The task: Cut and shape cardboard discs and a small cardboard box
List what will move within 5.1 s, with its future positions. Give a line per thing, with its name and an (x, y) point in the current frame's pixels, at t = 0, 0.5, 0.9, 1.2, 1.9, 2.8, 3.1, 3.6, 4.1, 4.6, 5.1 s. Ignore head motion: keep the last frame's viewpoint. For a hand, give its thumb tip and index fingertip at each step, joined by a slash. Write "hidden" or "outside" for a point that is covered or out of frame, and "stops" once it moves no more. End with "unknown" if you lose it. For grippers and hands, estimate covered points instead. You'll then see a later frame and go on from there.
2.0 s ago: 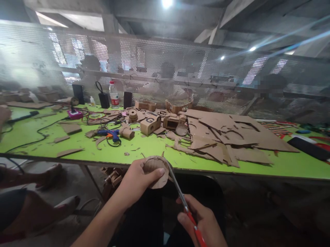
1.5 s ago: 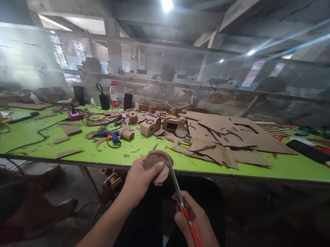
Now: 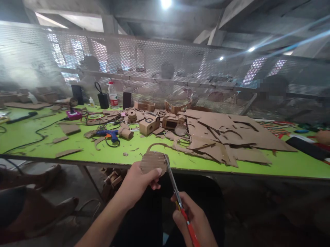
cardboard disc: (154, 163) (153, 154) (145, 137) (162, 146) (154, 137) (166, 122) (158, 127) (160, 124) (163, 119) (161, 130) (135, 132)
red and yellow scissors: (180, 204) (177, 190) (183, 169) (189, 152) (211, 129) (208, 131) (208, 131) (208, 131) (208, 131) (208, 131) (210, 134)
thin cardboard ring offcut: (159, 146) (162, 149) (164, 151) stops
small cardboard box with black lettering: (150, 125) (150, 125) (150, 125) (150, 125) (150, 125) (153, 123) (159, 118) (160, 116) (156, 124) (151, 126) (151, 126)
left hand: (164, 170)/(158, 175) (160, 160)/(156, 162) (152, 142)/(151, 143) (164, 153)/(160, 153) (154, 141)/(150, 145) (154, 118)/(154, 122) (154, 118)/(157, 123) (155, 123)/(154, 121) (154, 126)/(151, 121) (154, 129)/(157, 130) (138, 135)/(130, 134)
right hand: (171, 208)/(169, 204) (168, 189)/(166, 189) (173, 165)/(176, 170) (175, 150)/(178, 148) (206, 129)/(208, 126) (171, 125)/(162, 118) (166, 127)/(157, 121) (166, 125)/(165, 123) (165, 120)/(166, 124) (193, 126)/(193, 128) (206, 136)/(208, 136)

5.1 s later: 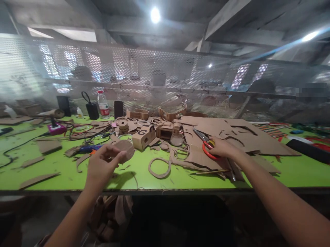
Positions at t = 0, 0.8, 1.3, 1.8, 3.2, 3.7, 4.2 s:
cardboard disc: (124, 150) (135, 199) (139, 207) (155, 207) (136, 198) (142, 202) (144, 195)
red and yellow scissors: (210, 143) outside outside outside outside outside (184, 246)
left hand: (126, 153)/(118, 152) (152, 195)/(141, 187) (158, 204)/(146, 196) (161, 212)/(154, 203) (151, 197)/(144, 197) (159, 200)/(150, 209) (157, 195)/(143, 208)
right hand: (205, 146)/(208, 144) outside/(165, 219) outside/(157, 245) outside/(176, 246) outside outside outside/(173, 243)

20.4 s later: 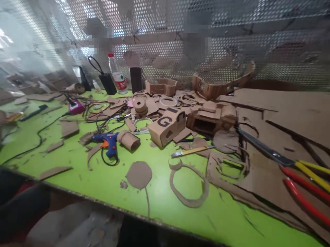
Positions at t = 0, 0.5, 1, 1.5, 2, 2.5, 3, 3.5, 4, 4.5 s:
cardboard disc: (139, 174) (139, 174) (139, 174) (131, 167) (176, 132) (195, 108) (181, 122) (174, 122) (177, 122) (179, 126)
small cardboard box with black lettering: (168, 128) (168, 128) (168, 128) (168, 128) (168, 128) (168, 128) (165, 115) (177, 109) (180, 106) (181, 112)
yellow utility knife: (192, 151) (192, 151) (192, 151) (173, 149) (179, 147) (179, 147) (179, 147) (179, 147) (179, 147) hidden

